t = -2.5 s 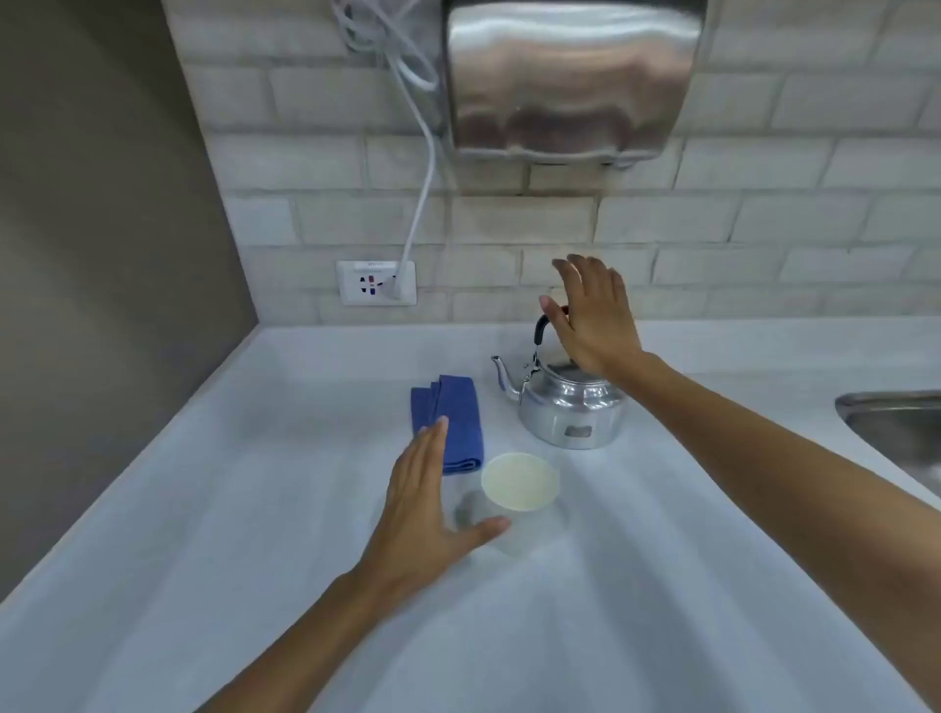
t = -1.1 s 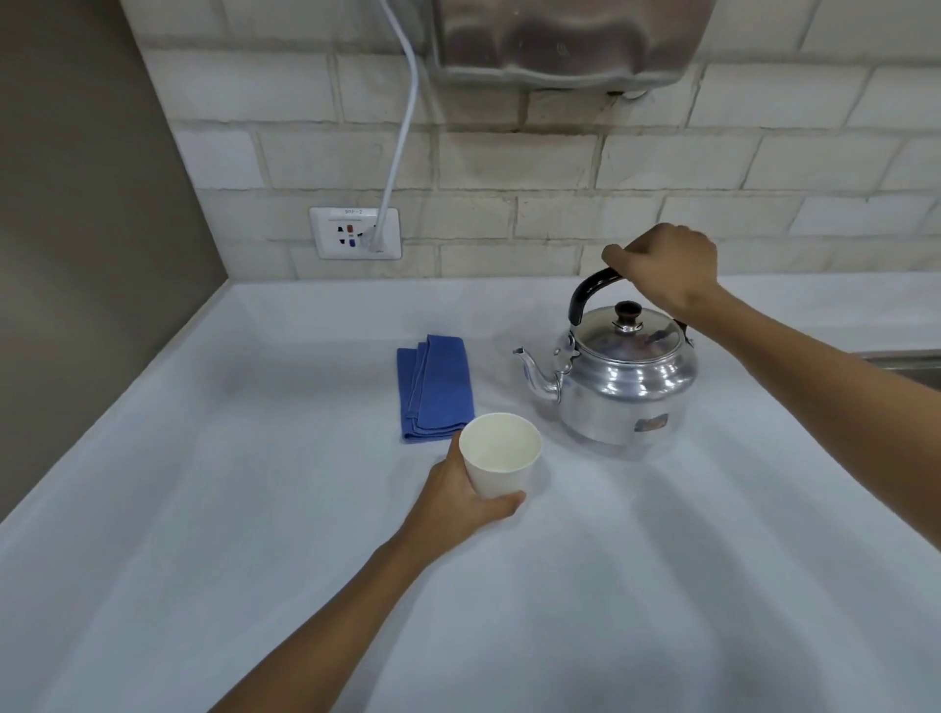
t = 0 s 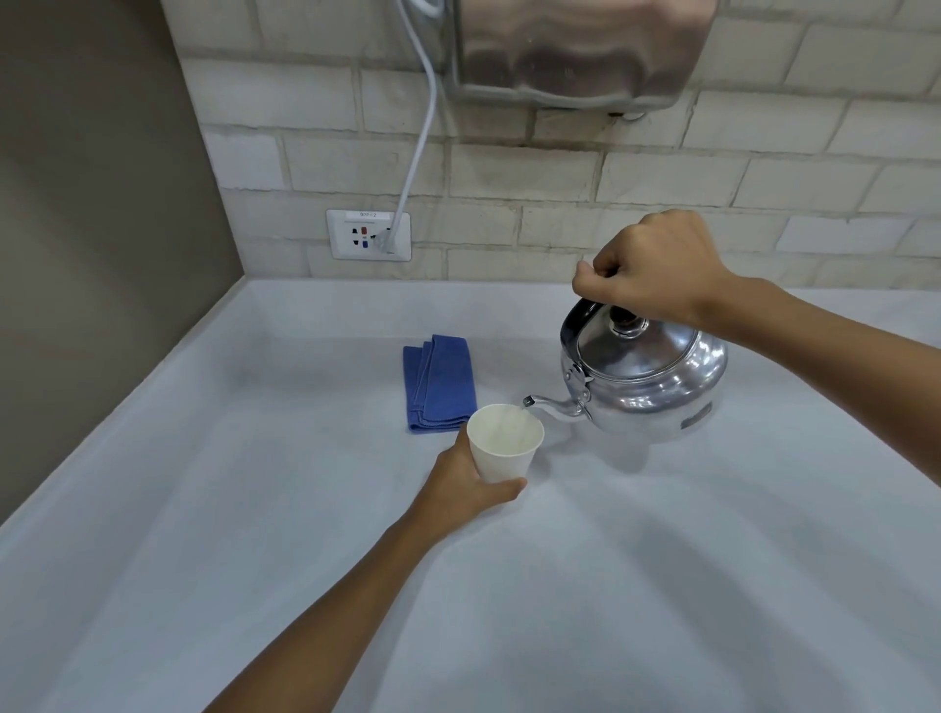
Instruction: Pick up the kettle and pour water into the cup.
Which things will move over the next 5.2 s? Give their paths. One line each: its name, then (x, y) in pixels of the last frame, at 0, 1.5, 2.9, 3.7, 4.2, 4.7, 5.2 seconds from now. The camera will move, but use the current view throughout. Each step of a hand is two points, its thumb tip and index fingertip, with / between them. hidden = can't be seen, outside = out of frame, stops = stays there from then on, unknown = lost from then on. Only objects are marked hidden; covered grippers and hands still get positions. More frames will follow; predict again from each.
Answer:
silver kettle with black handle: (644, 368) (658, 356) (673, 347) (676, 347) (668, 363) (622, 378) (580, 355)
right hand: (590, 265)/(643, 277) (590, 251)/(645, 264) (603, 239)/(659, 262) (605, 235)/(663, 256) (610, 250)/(661, 277) (609, 252)/(641, 275) (583, 256)/(602, 274)

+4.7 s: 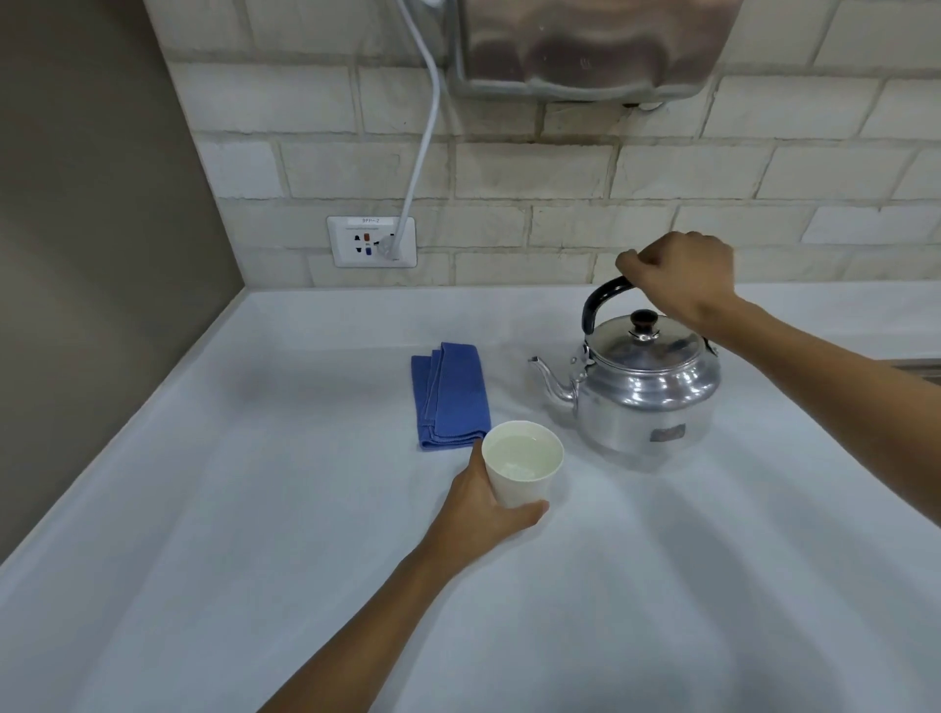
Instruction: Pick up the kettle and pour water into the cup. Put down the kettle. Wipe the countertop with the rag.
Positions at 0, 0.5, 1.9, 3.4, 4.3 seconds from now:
silver kettle with black handle: (645, 390) (598, 363) (589, 361) stops
folded blue rag: (451, 395) (451, 395) (462, 400) (389, 509) (377, 656)
left hand: (551, 506)/(513, 439) (550, 506)/(517, 442) (480, 377)/(471, 354) (414, 484)/(405, 442) (393, 611)/(378, 547)
right hand: (630, 256)/(666, 280) (599, 257)/(620, 276) (595, 470)/(613, 431) (594, 474)/(612, 437) (595, 475)/(612, 438)

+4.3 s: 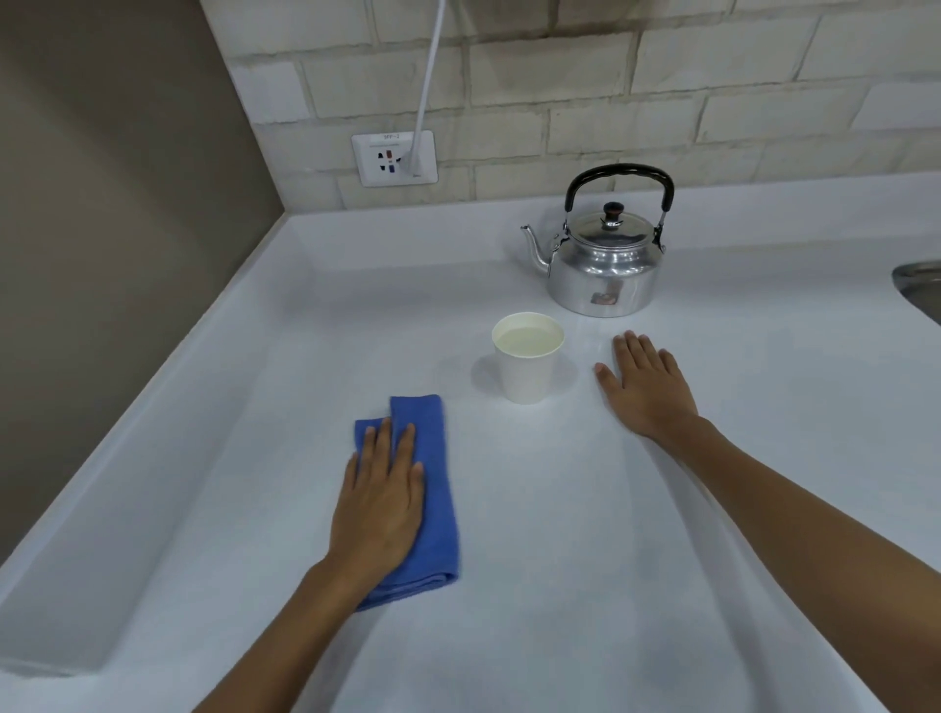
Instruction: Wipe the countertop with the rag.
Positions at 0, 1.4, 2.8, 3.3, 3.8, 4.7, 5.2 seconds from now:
folded blue rag: (407, 497) (648, 490) (683, 378) (687, 440) (574, 503) (543, 507) (423, 408)
left hand: (417, 461)/(405, 415) (441, 406)/(430, 369) (443, 404)/(430, 365) (440, 404)/(430, 367) (443, 407)/(431, 370) (576, 473)/(550, 416) (448, 375)/(430, 345)
right hand: (602, 367)/(622, 337) (618, 450)/(634, 431) (653, 363)/(653, 326) (657, 420)/(657, 373) (516, 476)/(534, 422) (628, 393)/(633, 361) (624, 395)/(631, 361)

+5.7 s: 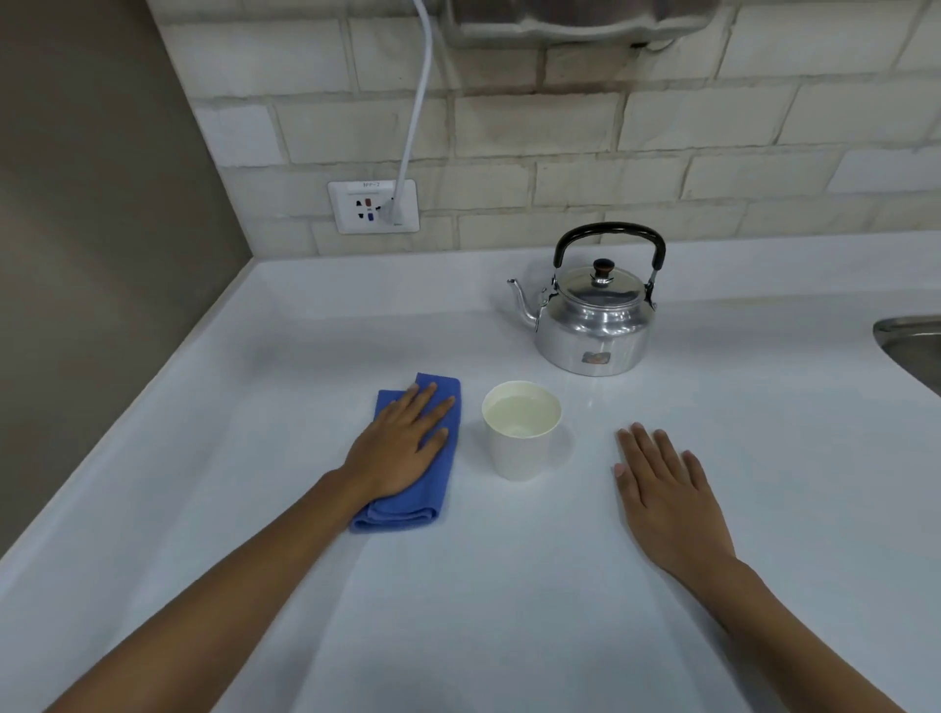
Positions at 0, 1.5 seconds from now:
folded blue rag: (409, 451) (453, 362)
left hand: (444, 428)/(449, 391) (479, 344)/(480, 320)

